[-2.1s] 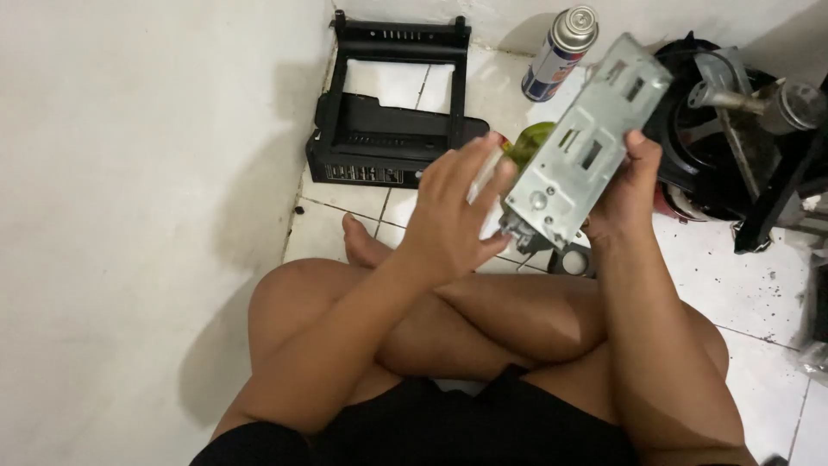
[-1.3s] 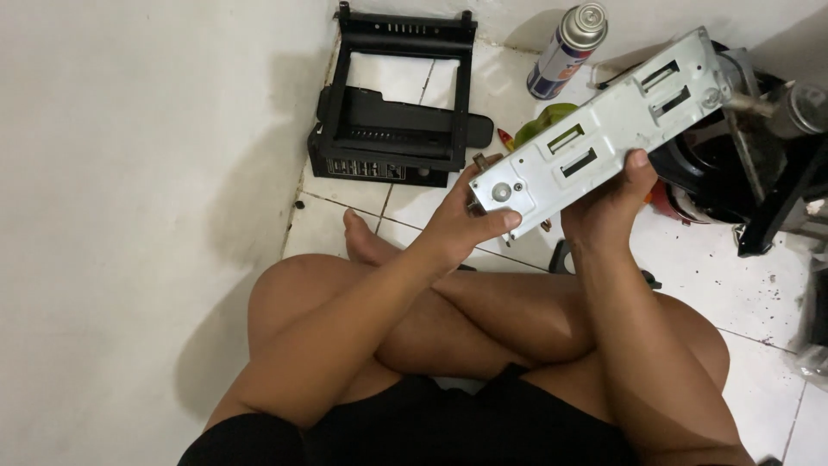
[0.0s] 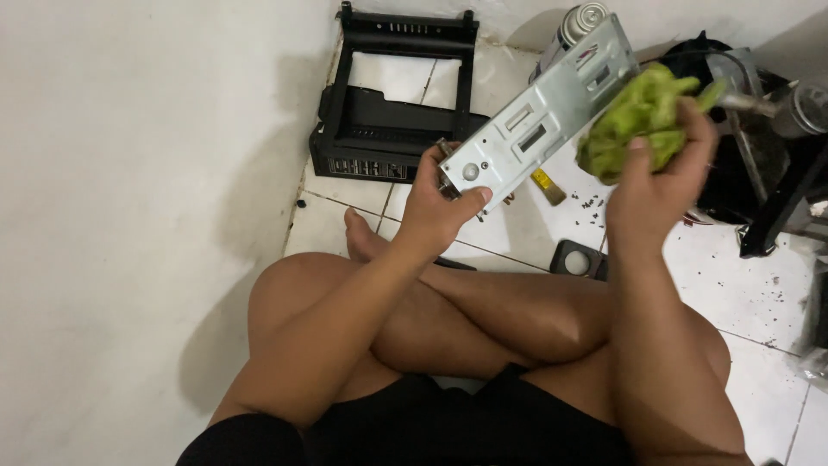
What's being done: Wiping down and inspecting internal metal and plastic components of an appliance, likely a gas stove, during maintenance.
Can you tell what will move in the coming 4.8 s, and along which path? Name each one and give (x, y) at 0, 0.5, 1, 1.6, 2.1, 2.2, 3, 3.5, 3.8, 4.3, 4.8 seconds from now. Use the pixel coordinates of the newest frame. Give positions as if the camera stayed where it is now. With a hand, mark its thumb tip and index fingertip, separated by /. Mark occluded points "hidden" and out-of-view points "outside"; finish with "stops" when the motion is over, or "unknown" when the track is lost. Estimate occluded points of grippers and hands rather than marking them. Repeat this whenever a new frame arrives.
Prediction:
silver metal canister tray: (541, 116) (525, 135) (457, 176) (587, 108) (539, 165) (484, 181) (470, 175) (546, 159) (540, 141) (572, 110) (537, 149)
green cleaning cloth: (639, 122) (577, 120) (529, 138) (518, 146) (599, 116) (559, 130) (562, 116) (633, 120) (701, 122) (528, 158) (615, 113)
left hand: (479, 197)/(459, 149) (489, 198)/(460, 152) (488, 188)/(457, 155) (488, 197)/(457, 157) (497, 213)/(473, 168) (490, 204)/(463, 160) (480, 197)/(454, 155) (491, 215)/(474, 166) (484, 204)/(466, 156) (490, 196)/(467, 157) (494, 203)/(470, 159)
right hand: (641, 152)/(679, 102) (543, 174)/(544, 136) (500, 211)/(479, 177) (492, 209)/(475, 177) (582, 150)/(582, 110) (524, 184)/(522, 149) (509, 190)/(498, 154) (652, 135)/(655, 98) (734, 147)/(763, 107) (496, 223)/(516, 152) (604, 144)/(617, 100)

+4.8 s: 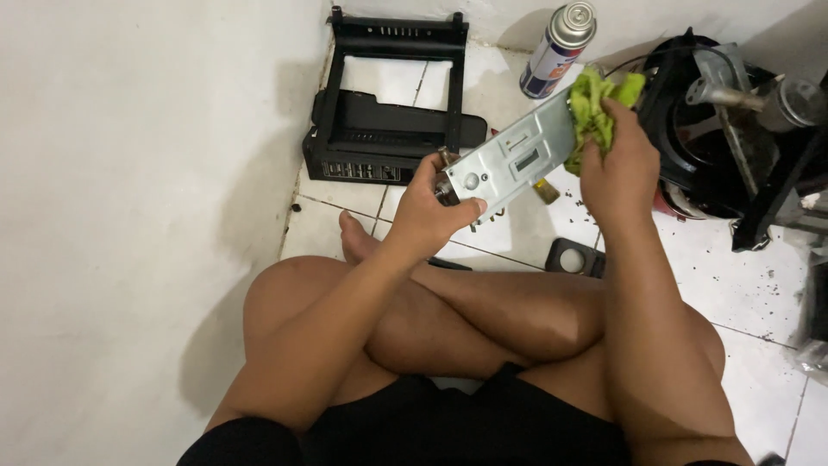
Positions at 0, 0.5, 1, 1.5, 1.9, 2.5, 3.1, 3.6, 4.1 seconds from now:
silver metal canister tray: (528, 149) (466, 90) (464, 84) (560, 112) (550, 120) (517, 118) (488, 103) (621, 87) (607, 147)
green cleaning cloth: (598, 111) (513, 171) (523, 229) stops
left hand: (486, 203)/(462, 160) (443, 154)/(411, 135) (452, 166)/(399, 122) (516, 233)/(516, 158) (501, 217)/(483, 154) (467, 169)/(465, 136) (447, 161)/(442, 133) (453, 166)/(438, 122) (445, 163)/(433, 122)
right hand: (595, 142)/(606, 98) (531, 185)/(528, 139) (491, 195)/(504, 162) (585, 159)/(564, 122) (588, 143)/(560, 140) (571, 175)/(523, 153) (525, 171)/(530, 128) (648, 140)/(645, 109) (652, 181)/(665, 134)

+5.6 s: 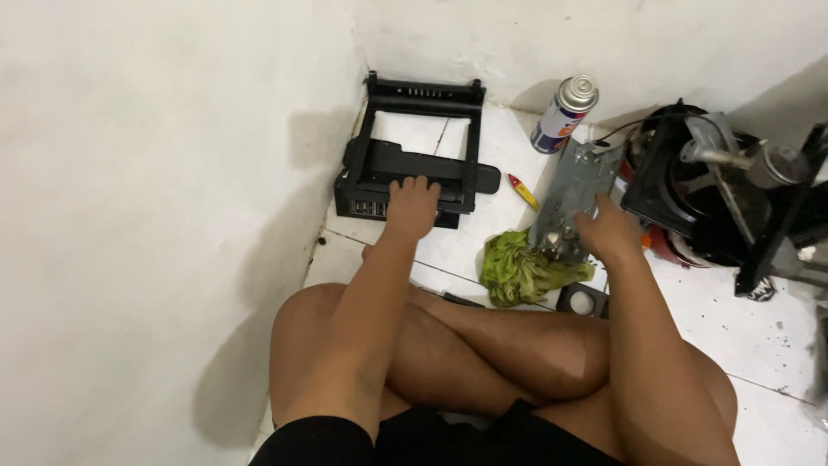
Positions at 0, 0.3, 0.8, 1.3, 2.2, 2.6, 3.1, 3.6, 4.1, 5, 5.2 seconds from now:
silver metal canister tray: (573, 197) (582, 193) (565, 181) stops
black rectangular stove frame: (417, 142) (416, 138) (417, 130) (469, 119) (503, 166) (512, 147) (524, 148) (529, 144) (525, 145) stops
left hand: (430, 211)/(433, 190) (421, 200)/(429, 190) (443, 178)/(431, 171) (422, 130)/(406, 141) (405, 114)/(416, 130) (414, 135)/(429, 139) (422, 139)/(439, 144) (424, 139)/(439, 142) (423, 139)/(434, 140) (413, 136)/(429, 139) (413, 136)/(429, 138)
right hand: (581, 212)/(602, 197) (583, 206)/(606, 195) (590, 212)/(615, 201) (601, 212)/(627, 207) (593, 178)/(592, 156) (603, 172)/(590, 162) (586, 175)/(592, 165) (587, 175)/(596, 161) (583, 174)/(592, 161) (588, 170)/(586, 169) (589, 171)/(587, 168)

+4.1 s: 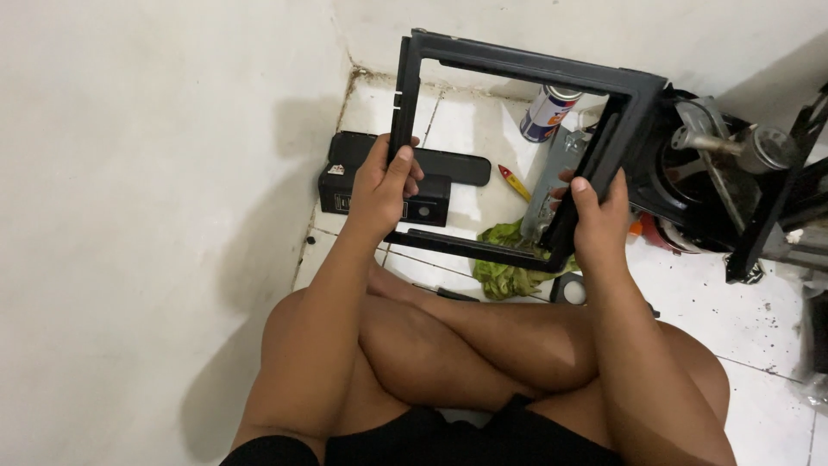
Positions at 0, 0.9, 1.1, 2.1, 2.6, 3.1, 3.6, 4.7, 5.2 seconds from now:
black rectangular stove frame: (515, 153) (510, 153) (509, 152) (516, 146) (542, 125) (541, 126) (540, 127) (542, 125) (536, 119)
left hand: (405, 148)/(417, 147) (394, 145)/(412, 147) (395, 145)/(412, 146) (407, 165)/(412, 129) (405, 159)/(406, 133) (411, 177)/(413, 130) (438, 193)/(413, 123) (462, 209)/(426, 121) (456, 209)/(411, 122)
right hand: (580, 177)/(589, 162) (585, 173)/(583, 169) (586, 173)/(584, 168) (588, 170)/(585, 166) (611, 165)/(606, 163) (617, 164)/(606, 165) (616, 163)/(606, 165) (603, 168)/(602, 164) (595, 176)/(607, 144)

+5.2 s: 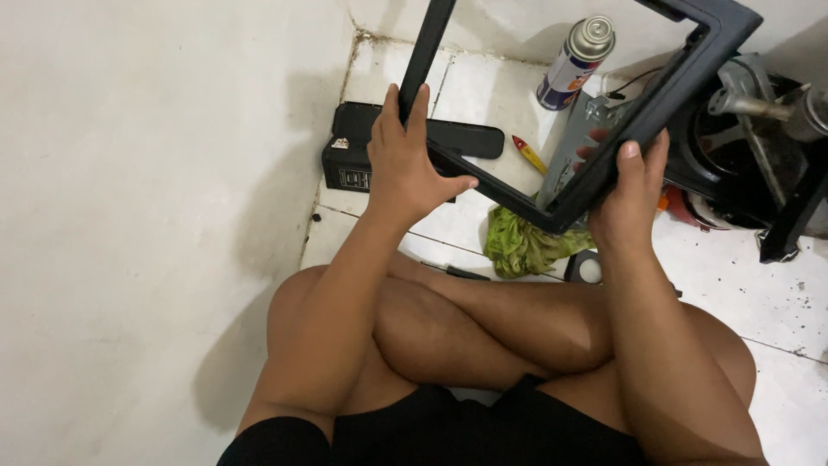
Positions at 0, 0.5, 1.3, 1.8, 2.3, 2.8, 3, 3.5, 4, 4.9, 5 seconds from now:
black rectangular stove frame: (563, 84) (556, 88) (557, 94) (556, 93) (556, 93) (558, 89) (560, 89) (574, 88) (553, 99) (476, 101) (466, 101)
left hand: (472, 185)/(425, 89) (475, 189)/(421, 91) (465, 189)/(419, 88) (466, 187)/(419, 86) (463, 187)/(419, 84) (469, 185)/(421, 85) (470, 184)/(422, 86) (449, 159)/(411, 81) (370, 129)/(396, 78) (529, 200)/(464, 128) (518, 189)/(456, 128)
right hand: (627, 149)/(642, 113) (620, 148)/(618, 132) (610, 168)/(608, 145) (609, 162)/(619, 129) (605, 167)/(603, 142) (608, 160)/(624, 121) (610, 158)/(633, 127) (673, 141)/(634, 127) (675, 143)/(621, 127) (480, 216)/(517, 172) (472, 216)/(501, 170)

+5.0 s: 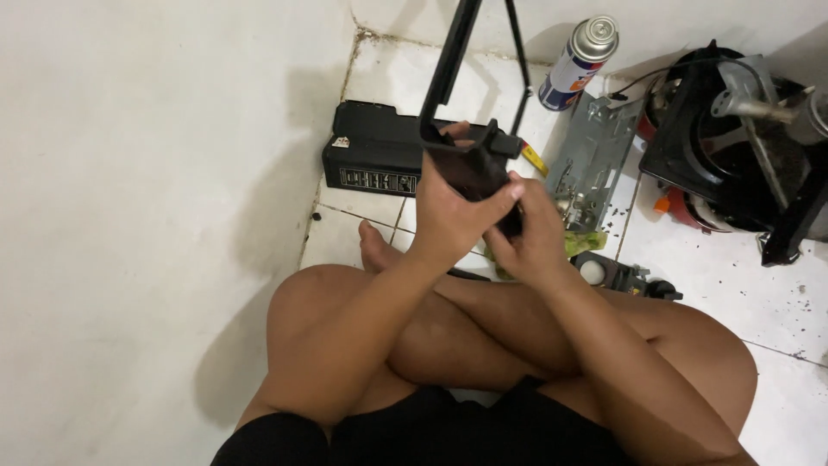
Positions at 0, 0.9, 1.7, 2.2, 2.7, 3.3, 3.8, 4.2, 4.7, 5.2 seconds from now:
green cleaning cloth: (580, 242) (580, 242) (580, 242) (580, 242) (580, 242) (580, 242) (580, 242) (580, 242) (580, 242) (519, 246)
black rectangular stove frame: (474, 104) (407, 83) (385, 93) (369, 96) (375, 99) (405, 144) (408, 137) (421, 134) stops
black panel with instruction label: (380, 171) (380, 171) (380, 171) (415, 203) (489, 216) (640, 148) (572, 150) (551, 124) (407, 136) (382, 138)
left hand: (525, 191)/(463, 130) (407, 160)/(340, 82) (433, 152)/(414, 90) (433, 153)/(421, 90) (427, 151)/(431, 96) (437, 177)/(448, 154) (427, 190)/(438, 166) (447, 146)/(438, 116) (390, 119)/(417, 112) (344, 114)/(388, 105)
right hand: (478, 218)/(507, 172) (530, 187)/(538, 161) (472, 226)/(476, 198) (461, 202)/(462, 203) (609, 201)/(609, 190) (780, 174)/(790, 156) (692, 167)/(699, 160) (646, 169)/(657, 158) (481, 229)/(481, 197) (504, 252)/(496, 223)

